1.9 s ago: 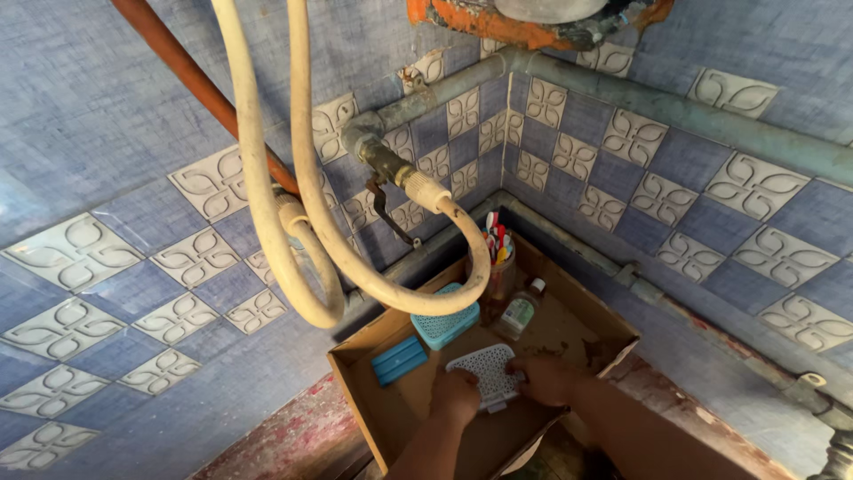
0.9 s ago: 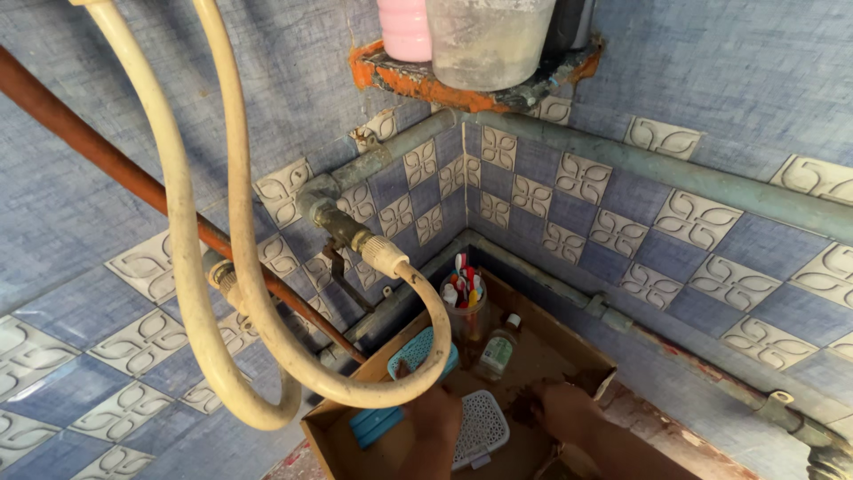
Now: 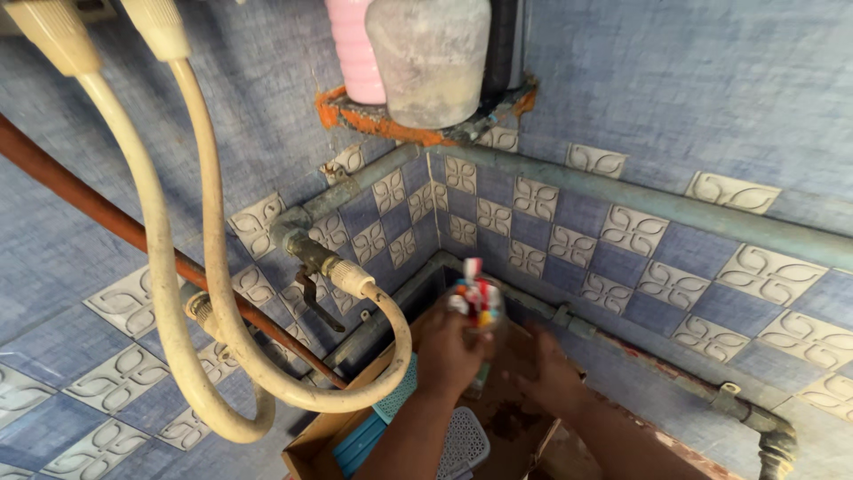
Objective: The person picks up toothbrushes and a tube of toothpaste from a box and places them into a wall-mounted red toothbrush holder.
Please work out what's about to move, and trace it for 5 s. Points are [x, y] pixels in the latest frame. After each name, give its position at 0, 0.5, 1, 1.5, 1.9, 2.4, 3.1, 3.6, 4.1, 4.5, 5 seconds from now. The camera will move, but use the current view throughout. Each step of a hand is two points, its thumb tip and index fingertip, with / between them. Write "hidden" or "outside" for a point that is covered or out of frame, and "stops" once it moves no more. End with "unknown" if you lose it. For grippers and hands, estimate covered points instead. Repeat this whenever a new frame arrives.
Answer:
clear plastic jar of toothbrushes and toothpaste: [473, 320] [526, 371] [532, 405] [498, 393] [492, 389] [506, 399] [516, 444] [516, 444] hidden hidden hidden
yellow and pink toothbrush: [484, 316] [536, 370] [537, 404] [505, 390] [501, 377] [515, 354] [712, 344] outside hidden hidden hidden
left hand: [485, 336]/[471, 318] [531, 397]/[518, 384] [530, 425]/[519, 413] [497, 404]/[489, 394] [504, 404]/[486, 387] [506, 388]/[490, 363] [672, 386]/[679, 348] outside unknown
right hand: [512, 374]/[529, 325] [539, 402]/[551, 324] [554, 412]/[544, 367] [525, 403]/[513, 367] [498, 374]/[511, 358] [526, 319]/[535, 319] [688, 342]/[672, 339] outside unknown

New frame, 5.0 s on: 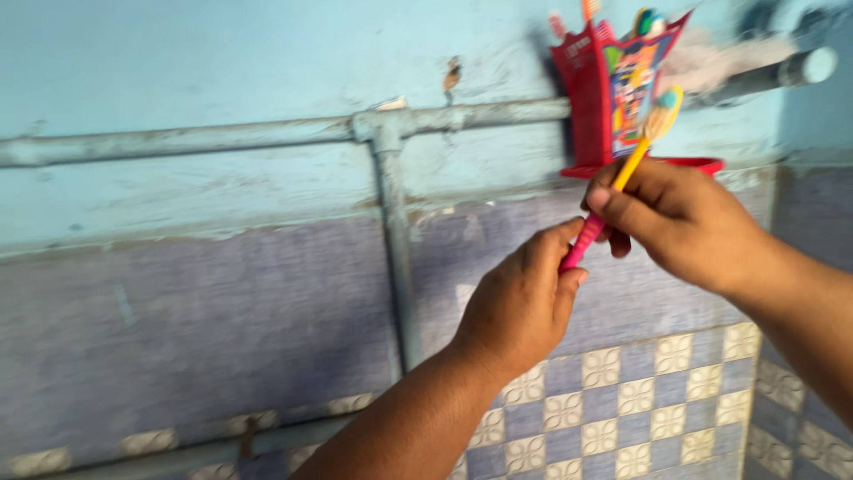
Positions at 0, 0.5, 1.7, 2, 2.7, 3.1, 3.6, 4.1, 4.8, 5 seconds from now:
yellow and pink toothbrush: [613, 193] outside [612, 40] [615, 40] [603, 42] [598, 44] [608, 40] outside [603, 24] [602, 45]
left hand: [585, 275]/[573, 227] [653, 232]/[658, 176] [621, 203]/[661, 175] [620, 204]/[657, 176] [620, 210]/[658, 167] [619, 209]/[660, 166] [622, 210]/[659, 168] [620, 212]/[660, 165] [622, 203]/[659, 168] [657, 192]/[655, 178]
right hand: [598, 198]/[591, 213] outside [592, 24]/[618, 36] [611, 10]/outside outside/[581, 42] [587, 15]/outside [596, 9]/[609, 7] outside outside outside

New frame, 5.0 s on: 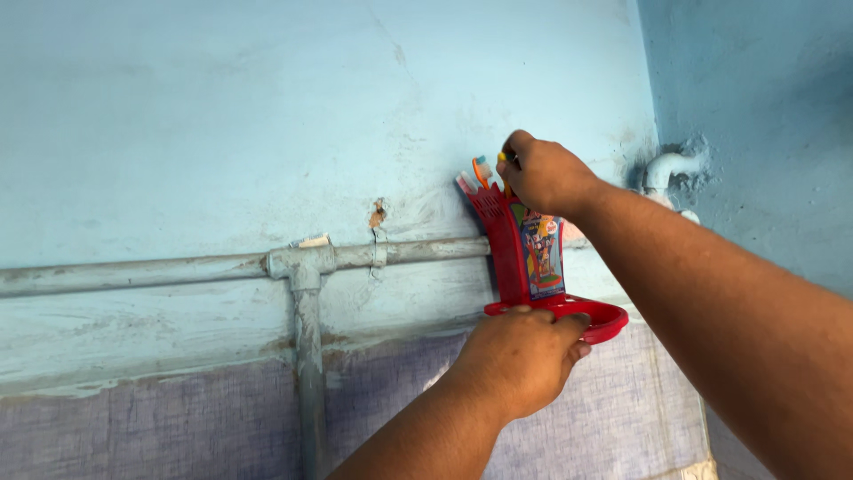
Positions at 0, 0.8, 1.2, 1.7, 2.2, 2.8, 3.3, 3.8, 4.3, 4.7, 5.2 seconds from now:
yellow and pink toothbrush: [510, 203] [518, 204] [520, 192] [508, 199] [506, 200] [508, 206] [515, 209] [522, 213] [519, 209] [524, 206] [528, 197]
left hand: [579, 352]/[576, 333] [506, 222]/[502, 195] [486, 227]/[489, 204] [501, 183]/[484, 181] [478, 187]/[495, 154] [484, 190]/[488, 179] [483, 216]/[483, 209] [495, 207]/[496, 199] [490, 210]/[500, 195] [495, 207]/[506, 185] [522, 196]/[510, 188]
right hand: [497, 164]/[510, 156] [509, 168]/[514, 164] [512, 150]/[521, 150] [508, 170]/[505, 159] [525, 250]/[550, 207] [522, 279]/[541, 242] [526, 277]/[547, 234] [528, 285]/[551, 261] [541, 226]/[555, 173] [545, 203]/[542, 193] [547, 203]/[546, 208]

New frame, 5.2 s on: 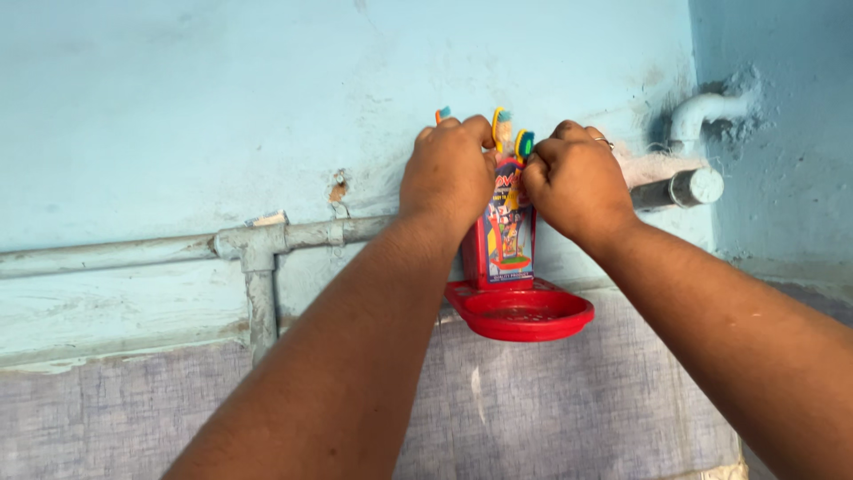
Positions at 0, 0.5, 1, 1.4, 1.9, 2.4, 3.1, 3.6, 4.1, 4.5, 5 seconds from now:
yellow and pink toothbrush: [500, 157] [483, 134] [493, 148] [501, 147] [511, 158] [524, 153] [546, 146] [546, 146] [546, 146] hidden hidden
red toothbrush holder with soap tray: [504, 243] [510, 237] [517, 240] [521, 237] [527, 239] [532, 237] [559, 235] [559, 235] [559, 235] [559, 235] hidden
left hand: [497, 157]/[485, 147] [484, 115]/[467, 114] [490, 141]/[466, 102] [493, 154]/[485, 100] [484, 194]/[463, 122] [496, 227]/[473, 155] [475, 276]/[465, 234] [417, 368]/[410, 329] outside outside unknown
right hand: [535, 164]/[537, 171] [523, 155]/[522, 165] [528, 157]/[527, 167] [526, 154]/[528, 166] [517, 212]/[543, 149] [510, 235]/[537, 159] [523, 269]/[525, 249] [481, 401]/[479, 377] outside outside outside

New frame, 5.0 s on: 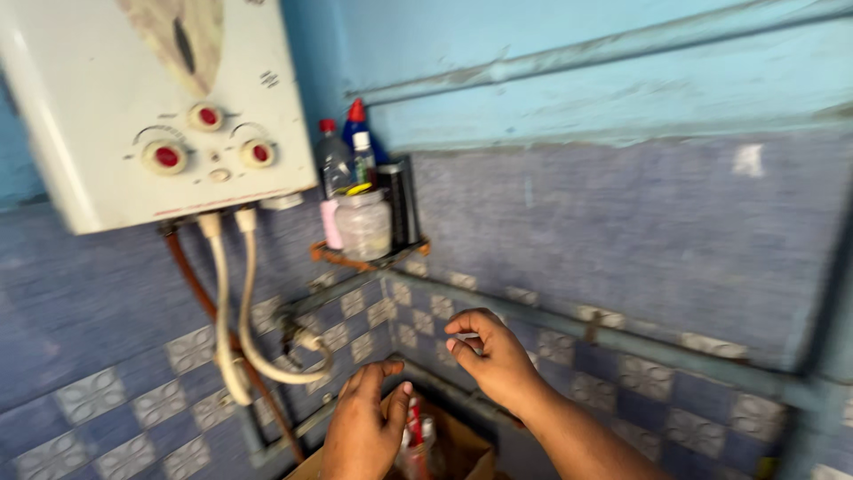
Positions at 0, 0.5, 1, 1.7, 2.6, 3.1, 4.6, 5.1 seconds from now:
clear plastic jar of toothbrushes and toothpaste: [420, 453] [420, 453] [420, 453] [420, 453] [420, 453] [424, 422] hidden [406, 421]
red toothbrush with yellow accents: hidden [418, 402] [418, 402] [424, 400] [428, 394] [422, 387] [423, 378] [501, 377]
left hand: [405, 383]/[393, 367] [354, 412]/[345, 400] [367, 428]/[363, 415] [391, 440]/[387, 428] [396, 428]/[394, 420] [402, 418]/[398, 404] [428, 364]/[429, 362] [503, 347]/[502, 358]
right hand: [449, 343]/[449, 332] [396, 368]/[397, 360] [423, 381]/[423, 375] [437, 397]/[424, 380] [432, 374]/[432, 358] [429, 357]/[424, 347] [424, 359]/[417, 340] [501, 339]/[491, 324]

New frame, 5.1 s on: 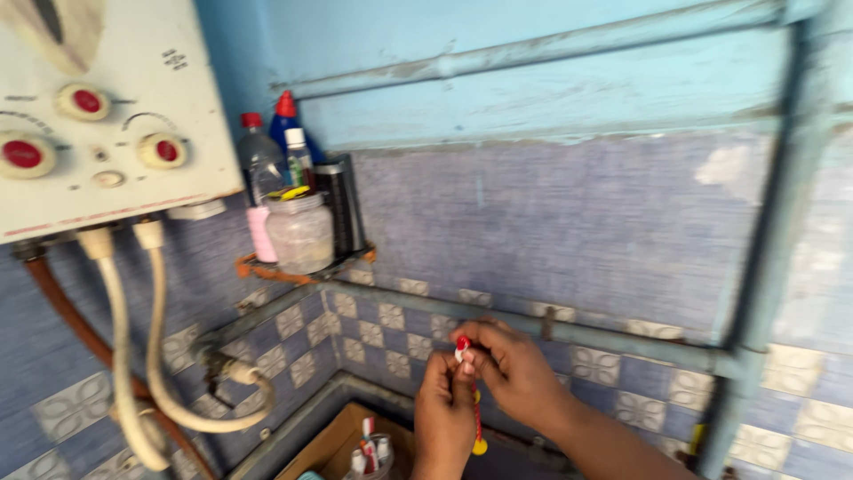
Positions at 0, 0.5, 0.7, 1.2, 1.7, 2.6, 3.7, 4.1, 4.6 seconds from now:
red toothbrush with yellow accents: [475, 395] [676, 348] [770, 370] outside outside hidden hidden hidden outside
left hand: [470, 361]/[469, 372] [683, 334]/[673, 332] [780, 341]/[761, 341] outside outside unknown
right hand: [470, 352]/[457, 337] [693, 285]/[671, 255] [780, 291]/[752, 256] outside outside unknown

